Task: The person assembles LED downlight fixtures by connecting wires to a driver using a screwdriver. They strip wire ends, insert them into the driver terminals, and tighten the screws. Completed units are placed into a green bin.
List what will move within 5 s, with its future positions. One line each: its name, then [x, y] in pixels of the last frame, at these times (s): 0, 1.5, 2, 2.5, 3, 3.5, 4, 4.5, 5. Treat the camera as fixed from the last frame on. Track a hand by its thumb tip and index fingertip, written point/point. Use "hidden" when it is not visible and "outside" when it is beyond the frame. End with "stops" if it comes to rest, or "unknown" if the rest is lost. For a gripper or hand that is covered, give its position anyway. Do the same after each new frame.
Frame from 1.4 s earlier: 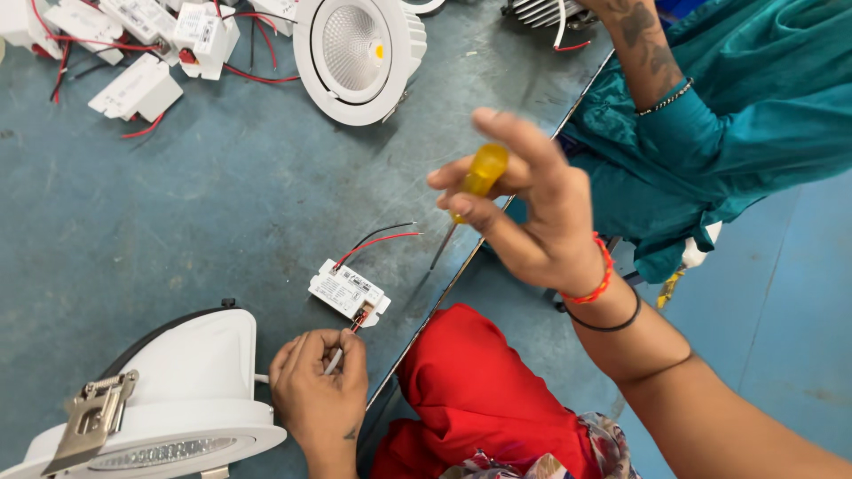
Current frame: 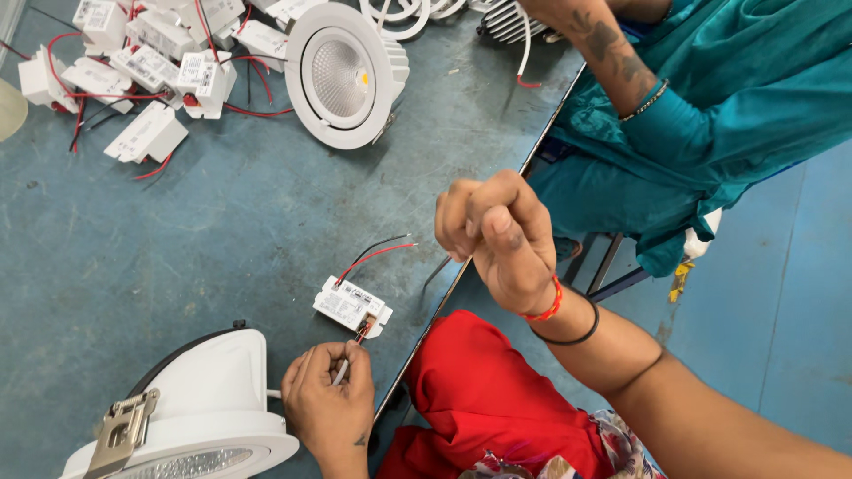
yellow-handled screwdriver: [446, 261] [437, 310] [430, 315] [444, 301] [451, 283] [423, 302] [404, 323] [439, 307] [445, 308]
left hand: [353, 344]/[349, 359] [350, 344]/[347, 357] [349, 344]/[345, 357] [347, 342]/[343, 355] [352, 349]/[348, 358] [355, 342]/[349, 361] [349, 348]/[344, 362] [342, 348]/[338, 360] [346, 333]/[338, 345]
right hand: [506, 216]/[483, 232] [500, 256]/[474, 279] [479, 255]/[457, 281] [509, 233]/[491, 277] [553, 213]/[533, 263] [491, 225]/[496, 274] [434, 243]/[442, 287] [482, 283]/[447, 265] [494, 245]/[467, 272]

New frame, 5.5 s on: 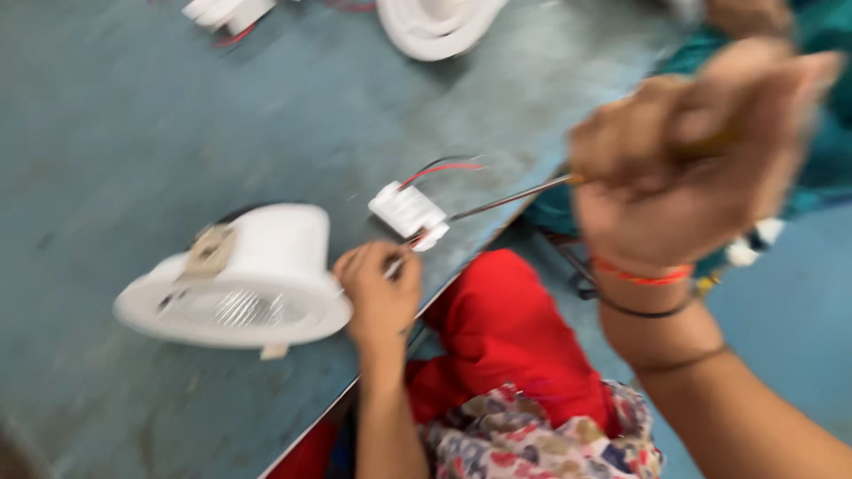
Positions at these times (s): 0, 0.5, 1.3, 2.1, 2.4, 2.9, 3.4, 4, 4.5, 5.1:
yellow-handled screwdriver: [570, 178] [556, 170] [541, 166] [539, 167] [530, 174] [476, 204] [454, 209] [500, 200] [499, 198] [453, 220]
right hand: [795, 93]/[684, 147] [671, 117]/[640, 153] [629, 113]/[632, 159] [612, 122]/[630, 168] [600, 133]/[620, 172] [521, 219]/[574, 199] [537, 179]/[536, 171] [557, 208]/[605, 198] [556, 206]/[603, 193] [546, 211]/[549, 192]

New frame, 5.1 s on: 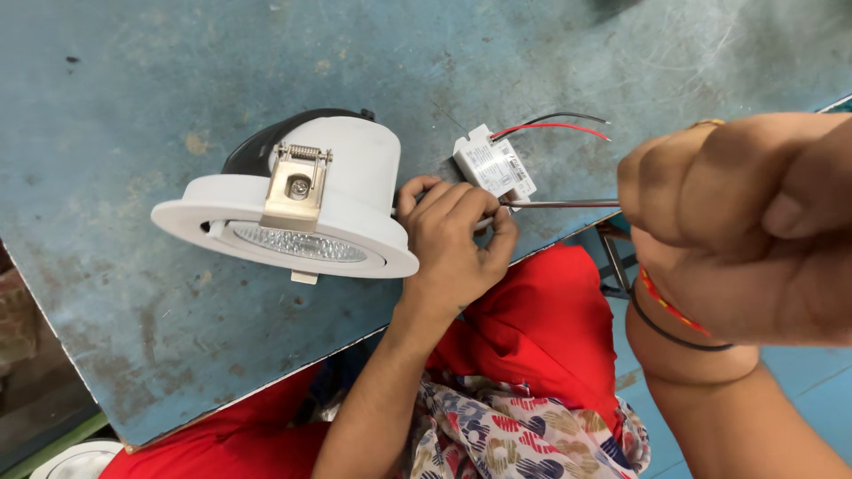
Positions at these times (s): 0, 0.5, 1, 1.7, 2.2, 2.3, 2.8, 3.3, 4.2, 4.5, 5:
yellow-handled screwdriver: [604, 204] [609, 194] [641, 189] [635, 189] [618, 195] [608, 192] [583, 192] [626, 189] [580, 197] [747, 159] [595, 199]
white LED driver with red and black wires: [494, 165] [494, 165] [494, 165] [494, 165] [494, 165] [494, 165] [494, 165] [494, 165] [494, 165] [494, 165] [504, 187]
right hand: [774, 240]/[783, 212] outside/[784, 194] [848, 194]/[822, 196] [821, 187]/[817, 208] [759, 227]/[781, 203] [788, 205]/[770, 195] outside/[727, 176] outside/[800, 177] outside/[719, 153] outside [497, 227]/[463, 155]

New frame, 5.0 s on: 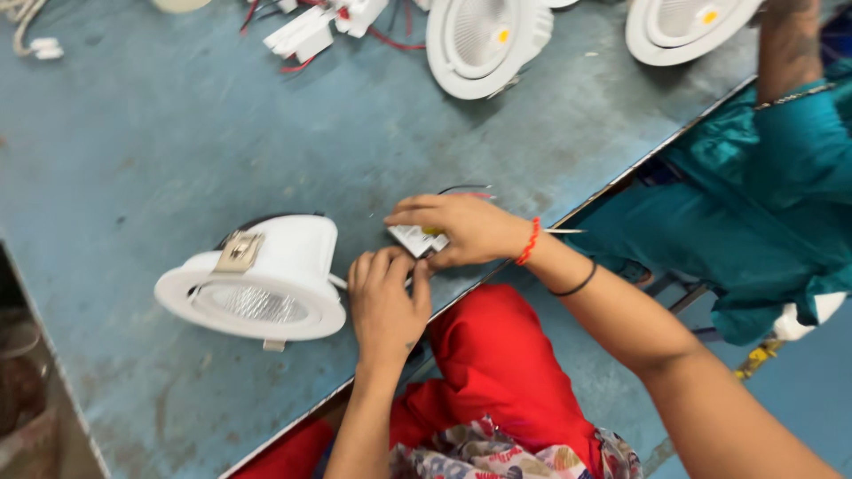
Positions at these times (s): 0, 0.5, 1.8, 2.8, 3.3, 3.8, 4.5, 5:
yellow-handled screwdriver: [493, 232] [431, 229] [437, 221] [435, 220] [434, 219] [478, 226] [569, 242] [662, 211]
left hand: [422, 265]/[411, 267] [425, 279]/[413, 276] [550, 367]/[537, 354] [560, 376]/[547, 359] [575, 388]/[564, 369] [433, 294]/[426, 289] [424, 280]/[410, 265] [422, 282]/[407, 265]
right hand: [428, 270]/[386, 222] [432, 282]/[390, 226] [429, 278]/[393, 216] [429, 278]/[391, 216] [429, 276]/[391, 215] [574, 172]/[543, 158] [628, 197]/[623, 202] [820, 160]/[774, 168]

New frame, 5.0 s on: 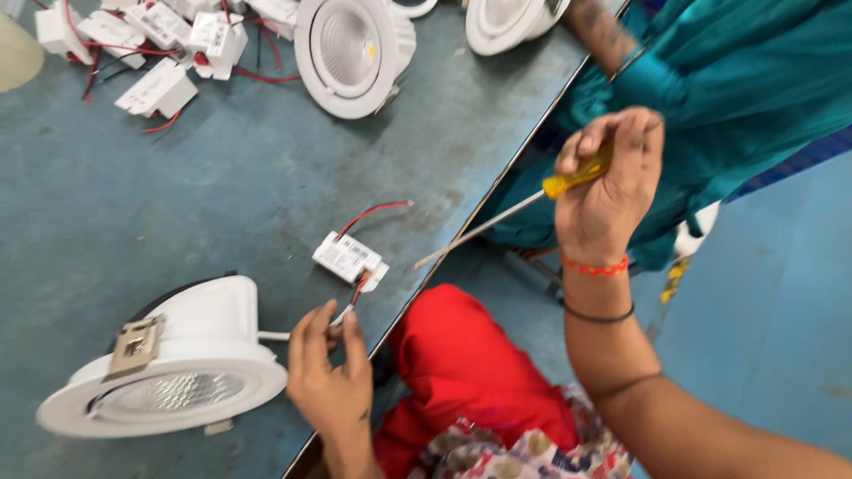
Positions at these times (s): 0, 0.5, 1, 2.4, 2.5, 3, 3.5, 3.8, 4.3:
yellow-handled screwdriver: [543, 194] [442, 245] [425, 246] [375, 256] [370, 261] [343, 266] [425, 252] [418, 253] [374, 259]
white LED driver with red and black wires: [350, 259] [350, 259] [350, 259] [350, 259] [350, 259] [350, 259] [350, 271] [344, 275] [345, 276]
left hand: [351, 318]/[331, 306] [366, 295]/[350, 301] [360, 300]/[351, 300] [353, 301]/[351, 309] [355, 303]/[352, 311] [358, 299]/[355, 306] [364, 299]/[351, 305] stops
right hand: [640, 125]/[613, 139] [408, 243]/[424, 219] [505, 196]/[476, 200] [459, 182]/[442, 206] [448, 187]/[437, 209] [423, 180]/[411, 191] [377, 306]/[330, 264] [369, 310]/[314, 261] [374, 311]/[318, 261]

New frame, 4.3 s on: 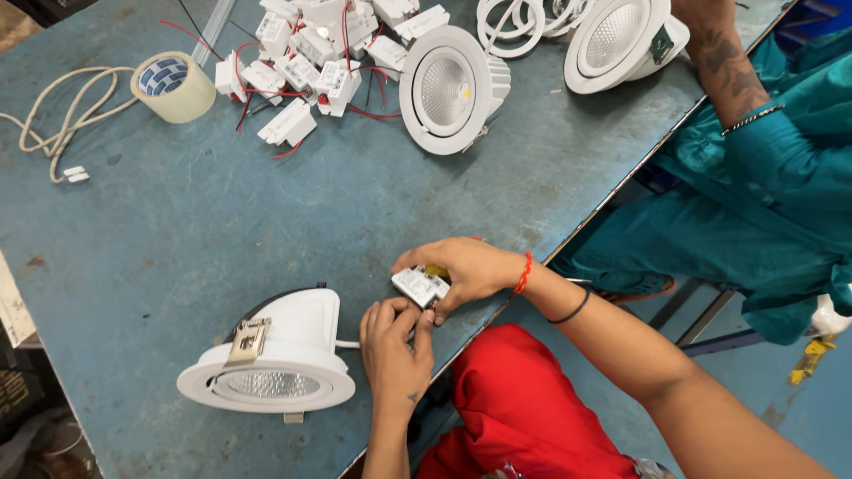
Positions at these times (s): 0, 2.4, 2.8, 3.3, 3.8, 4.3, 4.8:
yellow-handled screwdriver: [446, 273] hidden hidden hidden [502, 259] [559, 156] [524, 308]
white LED downlight with black back: [273, 355] outside outside hidden hidden hidden hidden
white LED downlight with yellow chip: [451, 90] [451, 90] [451, 90] [451, 90] [451, 90] [465, 89] [375, 266]
left hand: [430, 314]/[424, 314] outside outside outside outside [377, 424]/[358, 367] [341, 400]/[274, 343]

